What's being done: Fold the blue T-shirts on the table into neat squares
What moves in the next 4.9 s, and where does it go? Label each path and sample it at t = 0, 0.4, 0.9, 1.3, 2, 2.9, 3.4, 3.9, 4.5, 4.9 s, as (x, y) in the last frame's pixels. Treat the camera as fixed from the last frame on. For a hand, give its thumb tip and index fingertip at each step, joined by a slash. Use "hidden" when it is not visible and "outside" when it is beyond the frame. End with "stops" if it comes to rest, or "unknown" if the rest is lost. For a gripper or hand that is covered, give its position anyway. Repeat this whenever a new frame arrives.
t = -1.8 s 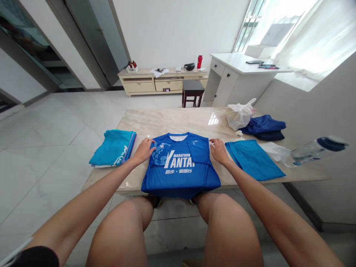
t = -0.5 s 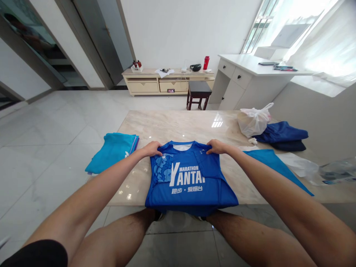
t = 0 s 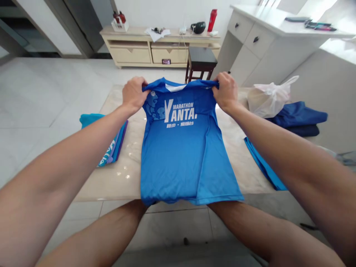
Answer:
blue Yantai Marathon T-shirt: (182, 145) (185, 157) (186, 162) (184, 159) (186, 160) (189, 163) (187, 155) stops
left hand: (150, 90)/(146, 89) (147, 138)/(150, 137) (145, 169)/(153, 165) (150, 180)/(155, 179) (153, 189)/(163, 167) (167, 165)/(167, 152) (166, 148)/(164, 134) (159, 173)/(166, 162) (154, 174)/(157, 174) (158, 175)/(157, 173)
right hand: (212, 85)/(211, 85) (223, 128)/(220, 128) (230, 160)/(226, 159) (219, 175)/(217, 177) (242, 194)/(241, 196) (211, 164)/(205, 155) (204, 145)/(202, 133) (210, 160)/(204, 151) (214, 178)/(211, 178) (223, 173)/(220, 175)

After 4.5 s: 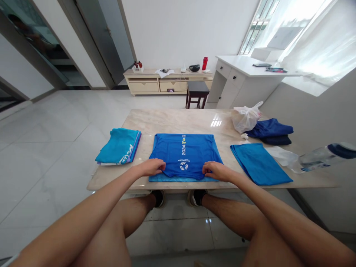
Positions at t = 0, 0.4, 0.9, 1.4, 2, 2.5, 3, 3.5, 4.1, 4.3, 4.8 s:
left hand: (160, 172)/(162, 172) (163, 172)/(162, 171) (156, 161)/(149, 163) (161, 155)/(154, 158) (157, 161)/(153, 163) (160, 161)/(154, 163) (164, 163)/(155, 164) (161, 168)/(160, 165) (172, 174)/(169, 176) (174, 175)/(171, 176) (158, 161)/(155, 164)
right hand: (206, 175)/(204, 176) (213, 172)/(211, 174) (210, 160)/(217, 161) (219, 165)/(224, 167) (218, 165)/(222, 165) (215, 162)/(219, 164) (213, 162)/(219, 166) (210, 170)/(210, 166) (207, 174)/(207, 177) (209, 172)/(209, 175) (228, 158)/(227, 161)

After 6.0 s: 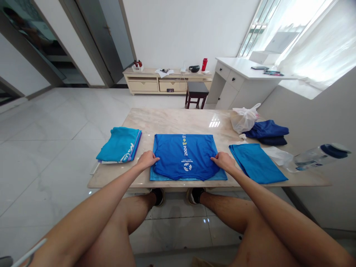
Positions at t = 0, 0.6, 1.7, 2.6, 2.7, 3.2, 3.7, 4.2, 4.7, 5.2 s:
blue Yantai Marathon T-shirt: (186, 156) (186, 158) (185, 157) (186, 158) (186, 159) (185, 160) (180, 159) (171, 160) (173, 162) (169, 161)
left hand: (159, 159)/(155, 162) (162, 161)/(155, 162) (162, 165)/(159, 165) (229, 176)/(225, 172) (224, 176)/(223, 173) (217, 188)/(216, 178) (206, 174)/(206, 173) (166, 169)/(166, 171) (165, 167)/(163, 170) (157, 167)/(154, 173)
right hand: (212, 158)/(216, 160) (212, 160)/(216, 162) (226, 158)/(227, 161) (230, 158)/(228, 159) (229, 157)/(226, 160) unknown

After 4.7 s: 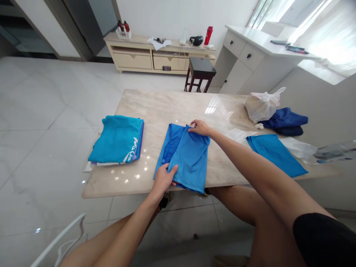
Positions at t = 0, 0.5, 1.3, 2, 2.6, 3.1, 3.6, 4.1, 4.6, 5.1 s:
blue Yantai Marathon T-shirt: (185, 157) (182, 157) (179, 154) (176, 151) (177, 149) (175, 149) (177, 150) (176, 160) (176, 160) (176, 157)
left hand: (179, 165)/(176, 168) (172, 167)/(168, 173) (155, 166)/(154, 175) (151, 167)/(148, 171) (169, 177)/(169, 178) (167, 176)/(168, 178) (164, 179)/(165, 178) (160, 172)/(156, 175) (155, 170)/(154, 176) (153, 170)/(151, 174)
right hand: (189, 131)/(190, 127) (174, 124)/(176, 121) (169, 123)/(169, 122) (192, 133)/(190, 131) (177, 184)/(180, 179) (181, 179)/(179, 178) (190, 180)/(182, 176) (168, 149)/(163, 147) (158, 148)/(156, 148) (170, 137)/(167, 129)

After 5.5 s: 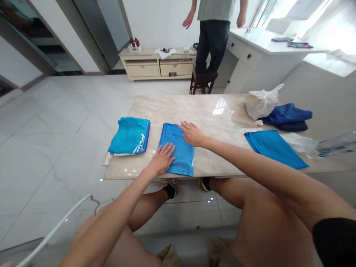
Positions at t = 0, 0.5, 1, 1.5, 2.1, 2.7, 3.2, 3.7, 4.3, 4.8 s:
blue Yantai Marathon T-shirt: (177, 150) (173, 151) (174, 152) (176, 138) (184, 137) (183, 138) (180, 137) (180, 136) (179, 135) (181, 148)
left hand: (174, 158)/(177, 147) (162, 149)/(160, 147) (165, 143)/(162, 148) (165, 128)/(163, 131) (171, 127)/(167, 129) (168, 129)/(165, 131) (163, 129)/(159, 131) (164, 130)/(162, 132) (162, 130)/(159, 133) (161, 131)/(155, 137)
right hand: (181, 136)/(177, 126) (194, 154)/(192, 156) (183, 145)/(188, 149) (192, 129)/(193, 132) (203, 124)/(205, 130) (202, 124)/(205, 131) (200, 124)/(206, 132) (201, 123)/(204, 130) (200, 122)/(203, 126) (196, 124)/(201, 127)

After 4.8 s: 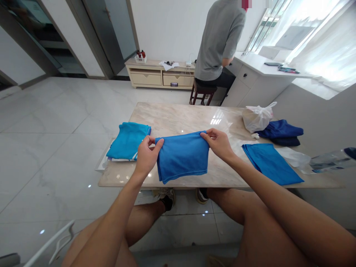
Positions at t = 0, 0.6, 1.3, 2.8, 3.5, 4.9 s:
blue Yantai Marathon T-shirt: (182, 156) (182, 165) (182, 163) (183, 161) stops
left hand: (165, 138)/(158, 143) (167, 169)/(162, 175) (188, 175)/(186, 165) (180, 168)/(182, 164) (165, 138)/(165, 138) (171, 172)/(172, 173)
right hand: (199, 133)/(202, 136) (197, 167)/(205, 170) (196, 163)/(200, 165) (185, 179)/(178, 160) (194, 135)/(191, 136) (205, 163)/(200, 165)

